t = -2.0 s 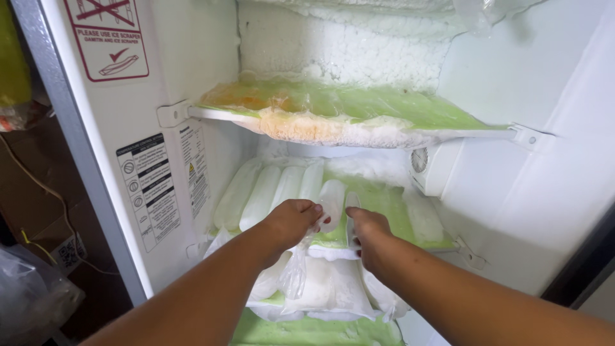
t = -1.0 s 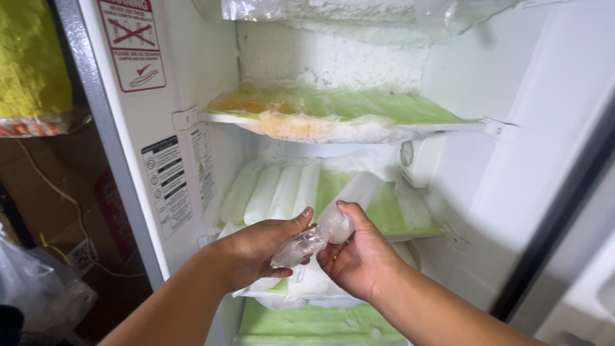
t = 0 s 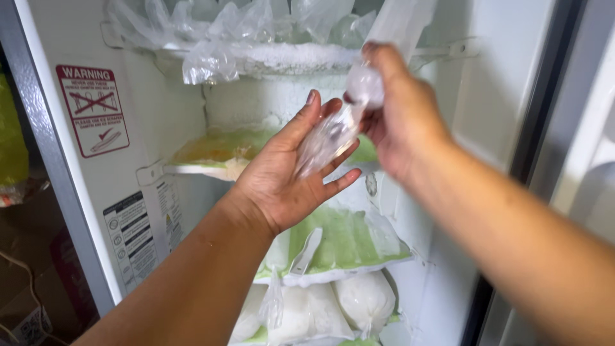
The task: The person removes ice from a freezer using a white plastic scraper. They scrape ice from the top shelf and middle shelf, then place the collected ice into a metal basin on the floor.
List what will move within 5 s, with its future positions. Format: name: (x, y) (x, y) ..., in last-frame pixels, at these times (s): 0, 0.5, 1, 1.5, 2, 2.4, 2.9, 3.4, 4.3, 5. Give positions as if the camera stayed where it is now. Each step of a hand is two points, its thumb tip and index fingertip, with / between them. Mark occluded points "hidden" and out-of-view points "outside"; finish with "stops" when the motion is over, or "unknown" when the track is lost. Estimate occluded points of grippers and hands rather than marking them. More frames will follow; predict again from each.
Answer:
bagged ice tube: (388, 43) outside outside (358, 8) hidden hidden hidden hidden hidden hidden
white plastic scraper: (307, 251) (307, 251) (307, 251) (307, 251) (307, 251) (307, 251) (297, 258) (289, 266) (297, 263) (310, 248)
left hand: (309, 99)/(339, 109) (305, 81)/(326, 94) (293, 102)/(312, 114) (264, 154)/(276, 159) (243, 236)/(247, 236) (251, 284)/(252, 286) (265, 298)/(260, 302) (264, 299)/(261, 300) (270, 303)/(267, 310) (270, 282)/(272, 290)
right hand: (371, 48)/(360, 66) outside outside outside (353, 111)/(360, 107) (296, 298)/(295, 278) (295, 308)/(287, 278) (296, 279)/(300, 269) (313, 227)/(314, 220) (357, 192)/(343, 202)

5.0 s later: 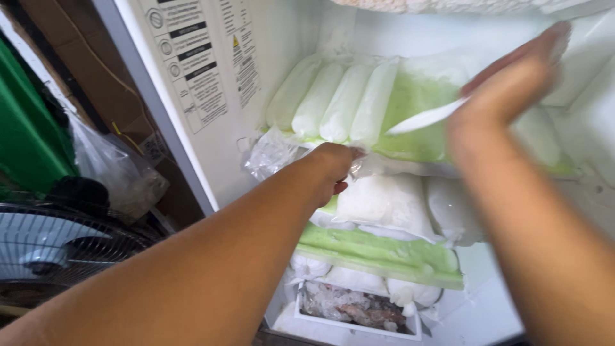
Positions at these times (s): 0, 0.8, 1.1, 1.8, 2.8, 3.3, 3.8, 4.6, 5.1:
bagged ice tube: (374, 104) (374, 104) (374, 104) (368, 114) (363, 117) (379, 117) (372, 111) (394, 98) (566, 15)
white plastic scraper: (428, 117) (400, 138) (449, 110) (434, 121) (460, 107) (412, 137) (414, 112) hidden hidden
left hand: (360, 150)/(360, 160) (357, 149)/(360, 159) (355, 149)/(354, 160) (356, 142)/(359, 152) (349, 144)/(356, 154) (362, 126)/(365, 124) (353, 127)/(364, 130) (294, 94)/(312, 104) (287, 56)/(310, 81)
right hand: (549, 36)/(511, 53) (513, 67)/(477, 94) outside/(557, 60) (575, 64)/(520, 99) (513, 72)/(473, 105) (501, 81)/(473, 101) (424, 115)/(431, 122) (376, 93)/(358, 110) (405, 36)/(450, 45)

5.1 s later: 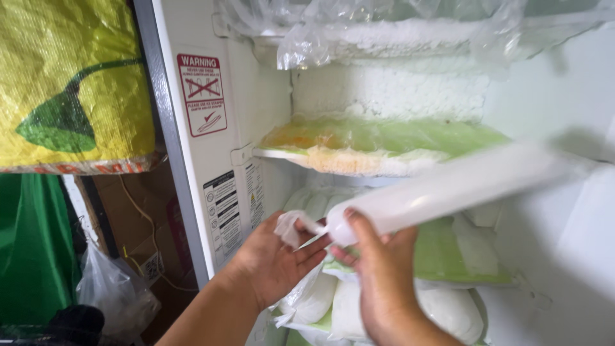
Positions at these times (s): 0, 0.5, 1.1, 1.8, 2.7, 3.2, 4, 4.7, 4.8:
bagged ice tube: (444, 190) (603, 7) outside outside outside outside outside outside outside
left hand: (284, 212)/(300, 229) (433, 89)/(454, 111) outside/(589, 10) outside (483, 36)/(502, 54) (409, 117)/(426, 122) (406, 128)/(423, 132) (394, 137)/(409, 140) (391, 142)/(404, 145)
right hand: (353, 211)/(385, 205) (499, 57)/(551, 54) outside outside outside (519, 12)/outside outside outside outside

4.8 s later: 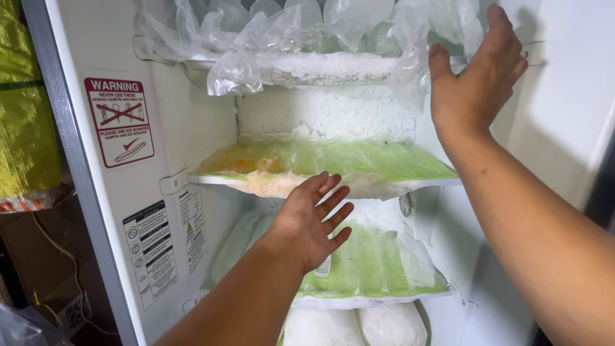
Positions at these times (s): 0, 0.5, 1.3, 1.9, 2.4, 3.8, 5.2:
bagged ice tube: hidden (274, 260) (274, 260) (274, 260) (276, 262) (255, 277) (239, 170)
left hand: (324, 176)/(338, 177) (254, 203)/(265, 203) (265, 308)/(256, 303) (263, 297)/(257, 301) (273, 298)/(271, 299) (242, 254)/(252, 273) (219, 168)/(229, 169)
right hand: (437, 52)/(499, 6) (365, 186)/(373, 167) (279, 327)/(278, 280) (265, 316)/(257, 272) (279, 295)/(269, 272) (244, 336)/(262, 284) (223, 208)/(225, 157)

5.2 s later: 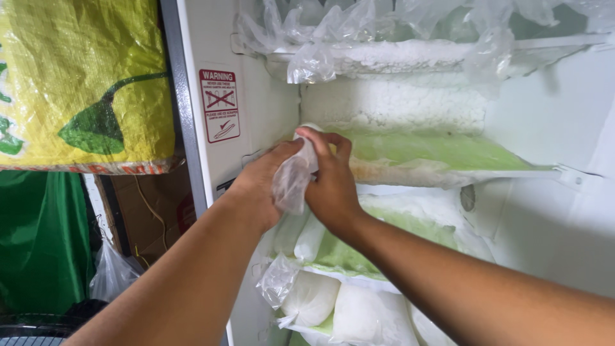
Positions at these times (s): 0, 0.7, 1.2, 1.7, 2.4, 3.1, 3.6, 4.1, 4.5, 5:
bagged ice tube: (307, 149) (294, 136) stops
bagged ice tube: (310, 237) (310, 237) (310, 237) (310, 237) (310, 237) (313, 241) (330, 243) (361, 213) (338, 159) (307, 144)
left hand: (296, 143)/(301, 145) (271, 127)/(278, 136) (255, 158)/(269, 157) (300, 255)/(297, 257) (303, 260)/(298, 265) (291, 244)/(298, 253) (251, 235)/(252, 248) (254, 230)/(249, 246) (283, 183)/(296, 183) (298, 145)/(288, 150)
right hand: (297, 178)/(301, 134) (278, 151)/(295, 131) (294, 172)/(295, 143) (317, 267)/(317, 242) (309, 283)/(308, 239) (325, 226)/(324, 247) (315, 231)/(318, 238) (317, 213)/(355, 228) (320, 151)/(332, 163) (306, 122)/(305, 144)

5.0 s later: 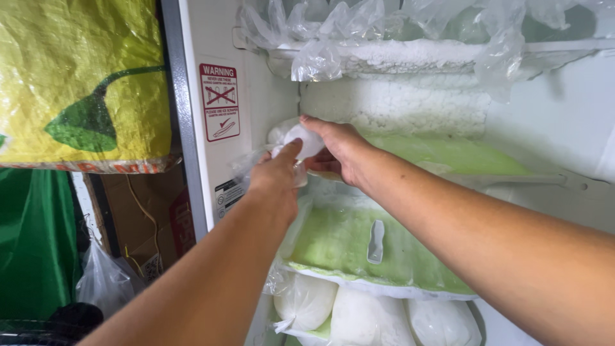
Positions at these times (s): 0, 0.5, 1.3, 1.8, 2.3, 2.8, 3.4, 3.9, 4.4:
white plastic scraper: (376, 241) (376, 241) (376, 241) (376, 241) (371, 245) (327, 258) (287, 270) (280, 269) (324, 249)
left hand: (297, 142)/(286, 147) (309, 139)/(293, 146) (264, 200)/(285, 206) (282, 269)/(279, 282) (280, 274)/(273, 283) (276, 275)/(283, 277) (276, 268)/(279, 274) (275, 253)/(285, 256) (281, 279)/(287, 275)
right hand: (305, 118)/(304, 141) (314, 139)/(318, 127) (304, 212)/(307, 205) (301, 271)/(307, 257) (349, 266)/(368, 255) (345, 261)/(342, 255) (292, 269)/(309, 272) (292, 272)/(301, 276) (331, 265)/(336, 246)

